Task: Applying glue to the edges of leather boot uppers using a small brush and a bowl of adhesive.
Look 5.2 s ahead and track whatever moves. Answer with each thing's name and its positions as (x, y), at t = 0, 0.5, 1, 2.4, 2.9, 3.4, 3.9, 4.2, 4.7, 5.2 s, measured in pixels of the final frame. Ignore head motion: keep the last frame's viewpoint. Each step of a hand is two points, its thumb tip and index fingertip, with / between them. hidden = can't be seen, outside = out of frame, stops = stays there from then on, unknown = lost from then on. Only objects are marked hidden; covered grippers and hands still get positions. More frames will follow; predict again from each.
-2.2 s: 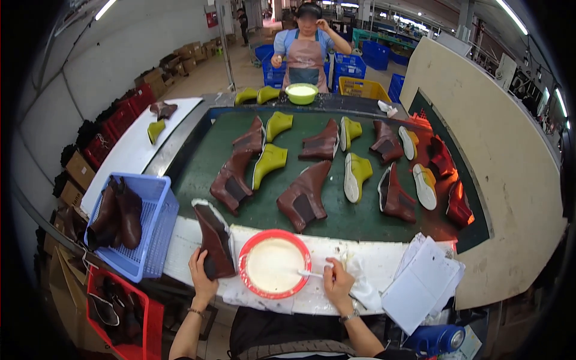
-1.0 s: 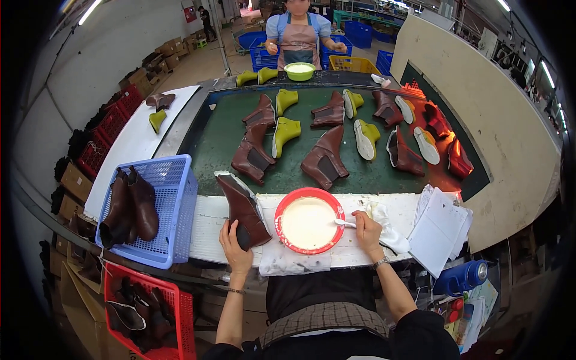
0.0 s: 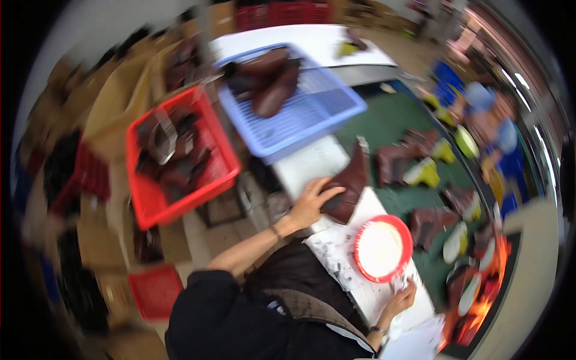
small white glue brush: (405, 283) outside hidden (414, 277) (417, 273) (428, 281) (402, 257) (409, 259) (408, 265) (421, 243)
brown leather boot upper: (349, 184) (349, 179) (356, 183) (349, 182) (352, 177) (348, 138) (347, 165) (344, 220) (340, 213) (363, 245)
left hand: (320, 205)/(342, 189) (322, 193)/(338, 176) (325, 200)/(347, 182) (319, 203)/(339, 185) (324, 197)/(343, 177) (329, 161)/(330, 135) (314, 182)/(326, 167) (313, 209)/(316, 208) (304, 191)/(325, 174) (335, 236)/(353, 234)

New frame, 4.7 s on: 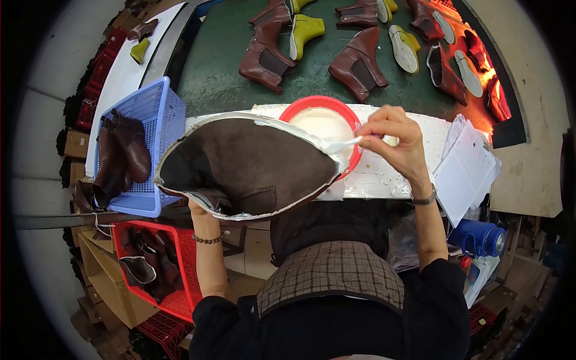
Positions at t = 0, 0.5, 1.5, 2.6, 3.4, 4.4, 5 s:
small white glue brush: (347, 142) (326, 115) (364, 85) (378, 90) (372, 86) (366, 88) (349, 137)
brown leather boot upper: (250, 167) (290, 172) (197, 82) (211, 30) (217, 36) stops
brown leather boot upper: (140, 271) (140, 271) (140, 271) (140, 271) (146, 261) (229, 160) (236, 168)
left hand: (207, 194)/(202, 163) (253, 202)/(267, 179) (192, 110)/(196, 102) (205, 27)/(210, 18) (159, 261)/(155, 265) (224, 98)/(210, 82) (237, 142)/(236, 128)
right hand: (360, 144)/(362, 136) (345, 114)/(344, 105) (366, 97)/(362, 100) (378, 101)/(374, 102) (372, 95)/(369, 97) (374, 103)/(370, 99) (358, 139)/(361, 135)

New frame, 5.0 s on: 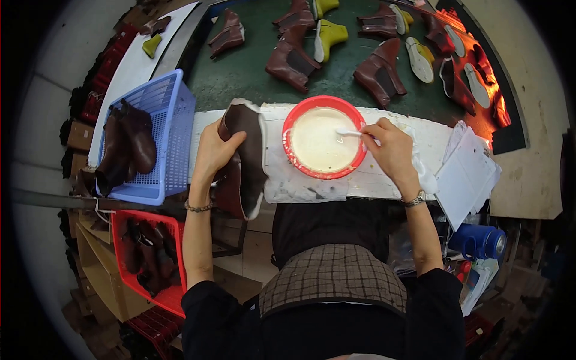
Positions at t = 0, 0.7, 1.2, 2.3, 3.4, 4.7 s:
small white glue brush: (353, 134) (317, 143) (350, 134) (335, 106) (315, 152) (311, 113)
brown leather boot upper: (241, 160) (262, 157) (247, 144) (285, 134) (263, 82) (277, 162)
left hand: (244, 135)/(243, 122) (267, 128)/(265, 121) (256, 163)/(223, 117) (269, 178)/(255, 149) (262, 109)/(235, 95) (228, 191)/(227, 177)
right hand: (361, 137)/(364, 133) (333, 144)/(334, 136) (360, 134)/(365, 132) (352, 118)/(351, 117) (334, 155)/(337, 146) (335, 111)/(331, 105)

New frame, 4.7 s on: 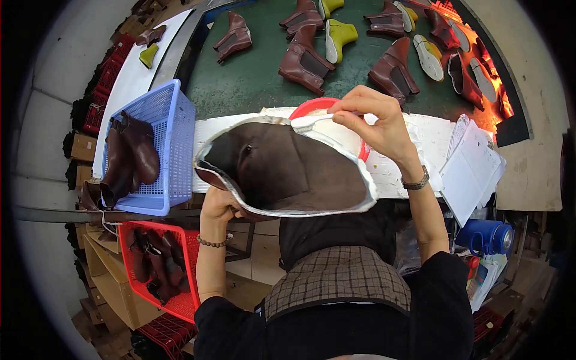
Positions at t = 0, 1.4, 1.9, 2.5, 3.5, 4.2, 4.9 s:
small white glue brush: (317, 119) (377, 105) (380, 104) (390, 104) stops
brown leather boot upper: (284, 168) (230, 79) (227, 83) (239, 80) (240, 82) (243, 80) (240, 65)
left hand: (235, 199)/(234, 184) (217, 105)/(212, 86) (184, 108)/(182, 93) (247, 105)/(225, 87) (242, 111)/(218, 93) (238, 97)/(210, 96) (241, 84)/(239, 79)
right hand: (341, 117)/(337, 110) (380, 118)/(375, 119) (383, 118)/(378, 118) (392, 116)/(386, 115) stops

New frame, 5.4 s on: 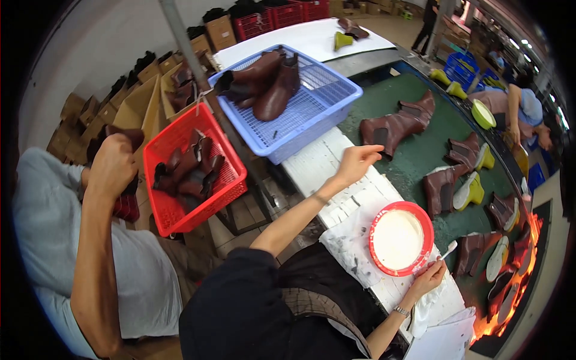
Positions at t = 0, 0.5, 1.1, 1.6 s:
left hand: (377, 156)/(381, 147) (351, 156)/(360, 134) (355, 167)/(345, 163) (321, 115)/(325, 106)

